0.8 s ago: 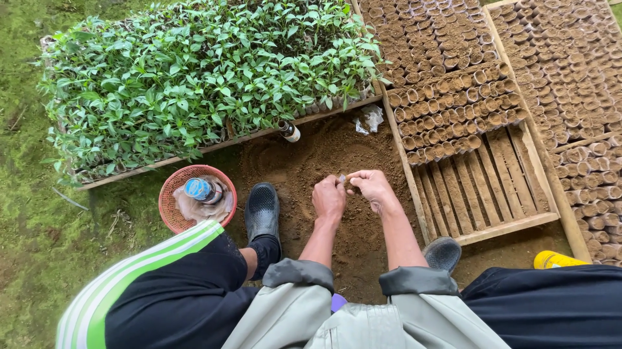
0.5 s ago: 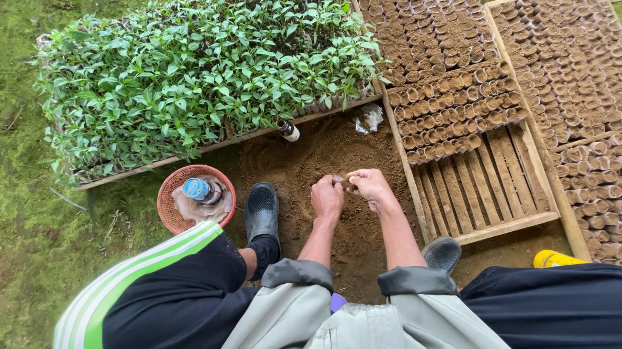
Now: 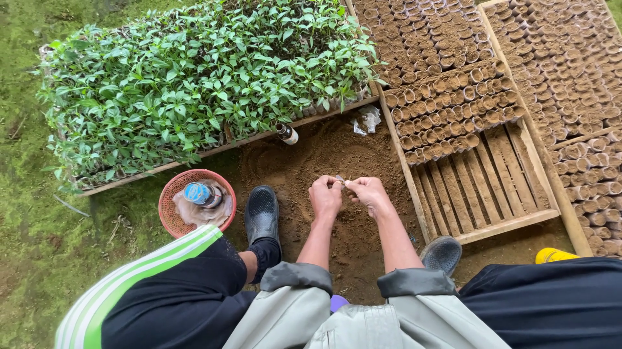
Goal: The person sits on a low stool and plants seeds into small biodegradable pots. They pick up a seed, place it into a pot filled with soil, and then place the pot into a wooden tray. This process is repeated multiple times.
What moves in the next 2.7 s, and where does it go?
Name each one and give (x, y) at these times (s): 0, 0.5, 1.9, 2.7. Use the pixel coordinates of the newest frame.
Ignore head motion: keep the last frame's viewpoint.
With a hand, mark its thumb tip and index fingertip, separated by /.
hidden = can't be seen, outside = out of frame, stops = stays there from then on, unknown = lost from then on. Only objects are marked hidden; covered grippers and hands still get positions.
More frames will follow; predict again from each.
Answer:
left hand: (340, 186)/(342, 184) (324, 181)/(328, 183) (331, 182)/(334, 175) (333, 183)/(335, 176)

